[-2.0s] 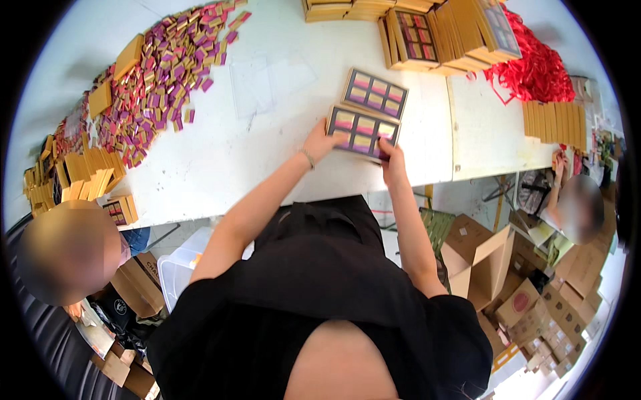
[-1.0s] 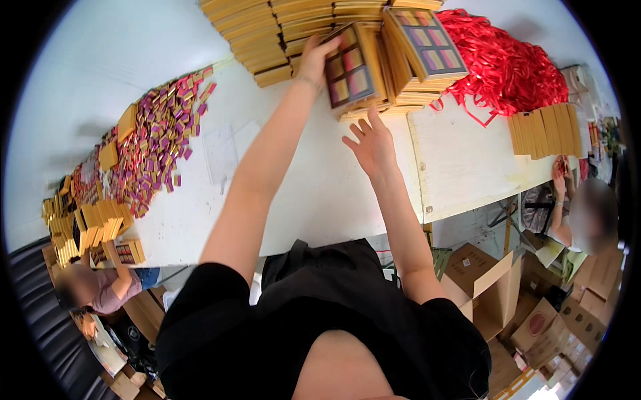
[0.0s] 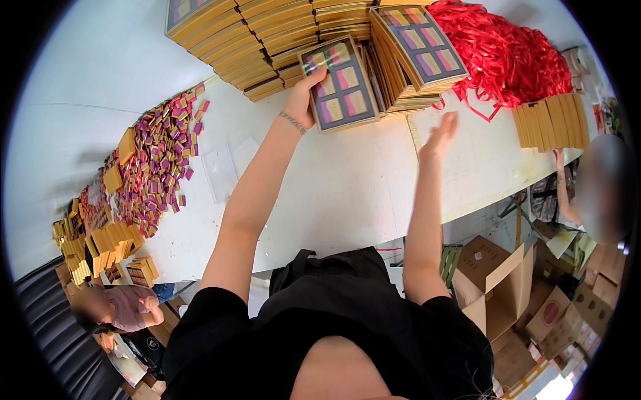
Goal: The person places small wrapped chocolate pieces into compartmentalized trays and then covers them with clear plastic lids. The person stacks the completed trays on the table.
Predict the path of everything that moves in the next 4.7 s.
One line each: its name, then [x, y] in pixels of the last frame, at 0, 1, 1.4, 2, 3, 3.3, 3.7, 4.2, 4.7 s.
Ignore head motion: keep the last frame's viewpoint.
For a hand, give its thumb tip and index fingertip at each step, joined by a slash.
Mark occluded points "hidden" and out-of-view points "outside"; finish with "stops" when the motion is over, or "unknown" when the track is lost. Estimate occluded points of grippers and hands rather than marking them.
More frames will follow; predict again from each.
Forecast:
filled chocolate tray with clear lid: [338, 85] [366, 71] [362, 73] [363, 63] [363, 63] [363, 63] [363, 63] hidden hidden
stack of filled chocolate trays: [142, 271] [142, 271] [142, 271] [142, 271] [142, 271] [145, 268] [176, 263] [340, 70] [371, 40]
left hand: [325, 67]/[334, 69] [339, 50]/[352, 66] [342, 53]/[357, 56] [275, 185]/[248, 166] [151, 284]/[158, 282] [144, 272]/[147, 266] [177, 272]/[182, 263] [337, 73]/[349, 66] [352, 44]/[346, 33]
right hand: [450, 112]/[447, 109] [457, 83]/[445, 73] [468, 62]/[443, 50] [400, 114]/[412, 95] [163, 216]/[158, 203] [138, 264]/[142, 251] [185, 275]/[188, 247] [373, 90]/[378, 79] [389, 66]/[429, 37]

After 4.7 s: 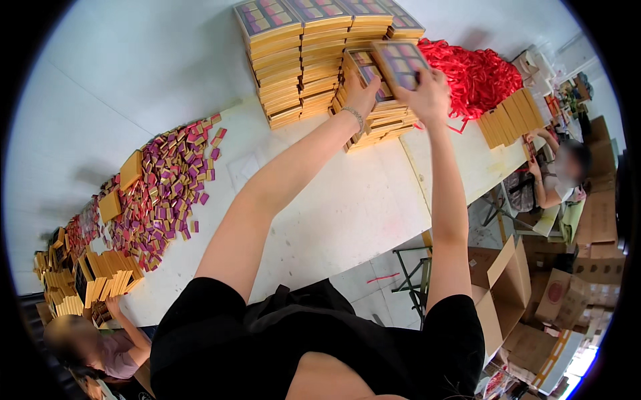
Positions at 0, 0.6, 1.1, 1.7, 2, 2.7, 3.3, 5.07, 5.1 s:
gold tray with dark compartments: hidden hidden hidden hidden hidden [109, 246] [127, 294] [241, 208] [243, 217]
left hand: [370, 76]/[362, 70] [368, 70]/[376, 85] [320, 120]/[327, 140] [333, 130]/[342, 141] [257, 240]/[265, 237] [125, 287]/[137, 279] [128, 305]/[132, 289] [183, 228]/[206, 223] [184, 235]/[207, 229]
right hand: [399, 90]/[421, 68] [450, 107]/[442, 105] [405, 129]/[393, 123] [415, 124]/[398, 124] [328, 189]/[327, 188] [111, 221]/[120, 226] [129, 279]/[138, 274] [260, 207]/[253, 210] [263, 214]/[256, 216]

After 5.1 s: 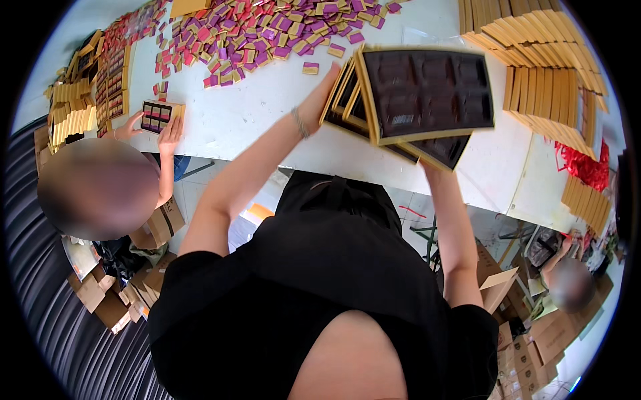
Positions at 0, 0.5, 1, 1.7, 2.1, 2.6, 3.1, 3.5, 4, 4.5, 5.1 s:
gold tray with dark compartments: [426, 93] [399, 130] [395, 128] [368, 125] [402, 131] [351, 121] [291, 105] [313, 114] [273, 135] [261, 124] [226, 123]
left hand: [334, 62]/[364, 73] [336, 90]/[354, 96] [339, 84]/[357, 88] [309, 84]/[340, 91] [345, 91]/[353, 83] [284, 95]/[302, 82] [224, 98]/[243, 89] [262, 101]/[268, 91] [240, 133]/[242, 108] [237, 121]/[247, 112] [205, 124]/[209, 117]
right hand: [445, 106]/[424, 98] [426, 127]/[404, 118] [454, 125]/[426, 116] [450, 129]/[420, 117] [445, 130]/[422, 114] [398, 106]/[371, 93] [330, 86]/[316, 86] [346, 95]/[328, 96] [297, 131]/[310, 98] [274, 121]/[285, 96] [239, 116]/[245, 101]

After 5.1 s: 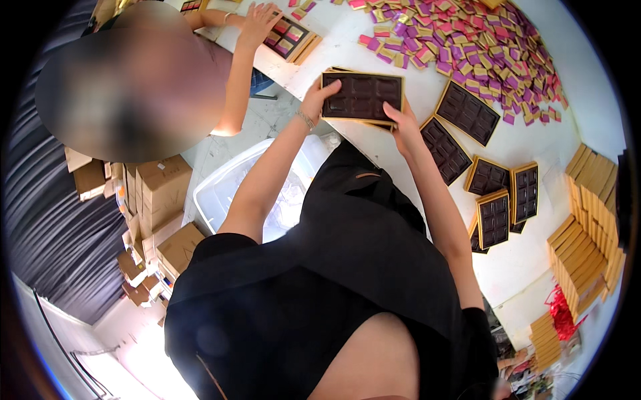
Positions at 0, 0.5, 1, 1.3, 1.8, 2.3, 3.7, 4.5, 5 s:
gold tray with dark compartments: [363, 97] [422, 134] [428, 141] [432, 144] [431, 144] [430, 142] [428, 138] stops
left hand: [342, 83]/[343, 75] [406, 117]/[398, 94] [275, 41]/[277, 35] [272, 41]/[252, 30] [270, 43]/[254, 32] [268, 43]/[258, 32] [264, 38]/[263, 22] [256, 27]/[250, 25] [397, 122]/[387, 101]
right hand: [388, 106]/[393, 91] [437, 152]/[443, 140] [444, 166]/[446, 169] [445, 172]/[448, 173] [445, 173]/[448, 172] [445, 171]/[447, 171] [442, 168]/[444, 172] [442, 168]/[443, 169] [434, 166]/[440, 160]

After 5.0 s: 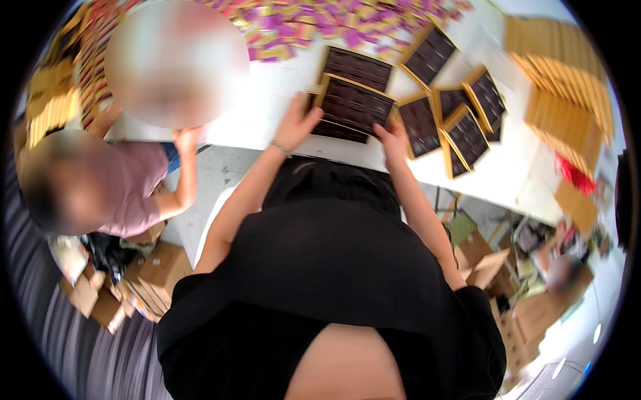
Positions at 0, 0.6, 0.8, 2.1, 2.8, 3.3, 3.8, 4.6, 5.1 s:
gold tray with dark compartments: [355, 105] [395, 169] [416, 182] [446, 163] stops
gold tray with dark compartments: [358, 68] [358, 68] [358, 68] [358, 68] [358, 68] [353, 81] [318, 93] [404, 78] [404, 78]
gold tray with dark compartments: [335, 126] [335, 126] [335, 126] [335, 126] [335, 126] [335, 126] [331, 135] [398, 124] [398, 124]
gold tray with dark compartments: [429, 55] [429, 55] [429, 55] [429, 55] [429, 55] [429, 55] [402, 64] [403, 77] [425, 104]
gold tray with dark compartments: [419, 126] [419, 126] [419, 126] [419, 126] [440, 127] [451, 134] [451, 134] [421, 122] [417, 143]
gold tray with dark compartments: [451, 102] [451, 102] [451, 102] [459, 101] [467, 82] stops
gold tray with dark compartments: [486, 97] [486, 97] [486, 97] [486, 98] [453, 122] [465, 123] [464, 124] [465, 121] [472, 126]
left hand: [318, 110]/[299, 93] [349, 113]/[358, 82] [411, 134]/[432, 102] [453, 137]/[462, 106] [397, 129]/[409, 103] [373, 105]/[364, 76] [328, 116]/[320, 96] [379, 120]/[388, 92] [382, 134]/[395, 108]
right hand: [377, 126]/[380, 117] [412, 189]/[406, 187] [424, 204]/[418, 202] [485, 115]/[499, 87] [452, 146]/[468, 110] [444, 124]/[456, 94] [377, 86]/[387, 66] [450, 138]/[466, 126] [478, 82]/[489, 72]

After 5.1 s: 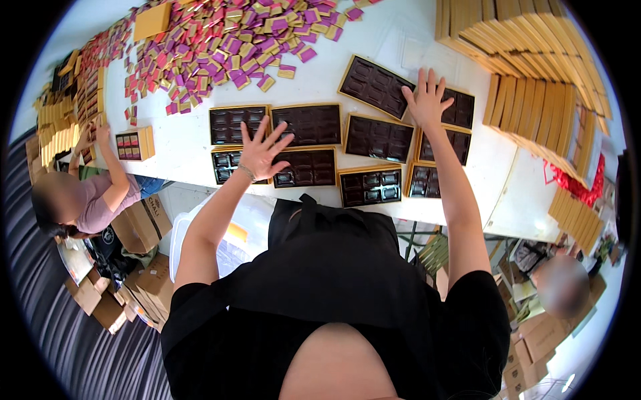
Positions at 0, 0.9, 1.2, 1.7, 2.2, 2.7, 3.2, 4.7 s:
pink and gold wrapped chocolate: hidden hidden [272, 7] [364, 71] [358, 62] [358, 71] [361, 83] hidden
pink and gold wrapped chocolate: hidden hidden outside [389, 87] [378, 78] [381, 84] [383, 89] hidden
left hand: [287, 162]/[292, 135] [295, 7]/outside [282, 7]/outside [358, 68]/[365, 62] [358, 64]/[361, 57] [355, 71]/[347, 64] [345, 25]/[335, 15] [395, 85]/[407, 73]
right hand: [407, 84]/[424, 69] outside outside [395, 85]/[395, 81] [376, 100]/[381, 80] [362, 99]/[368, 77] [385, 20]/[383, 9] [404, 101]/[410, 87]

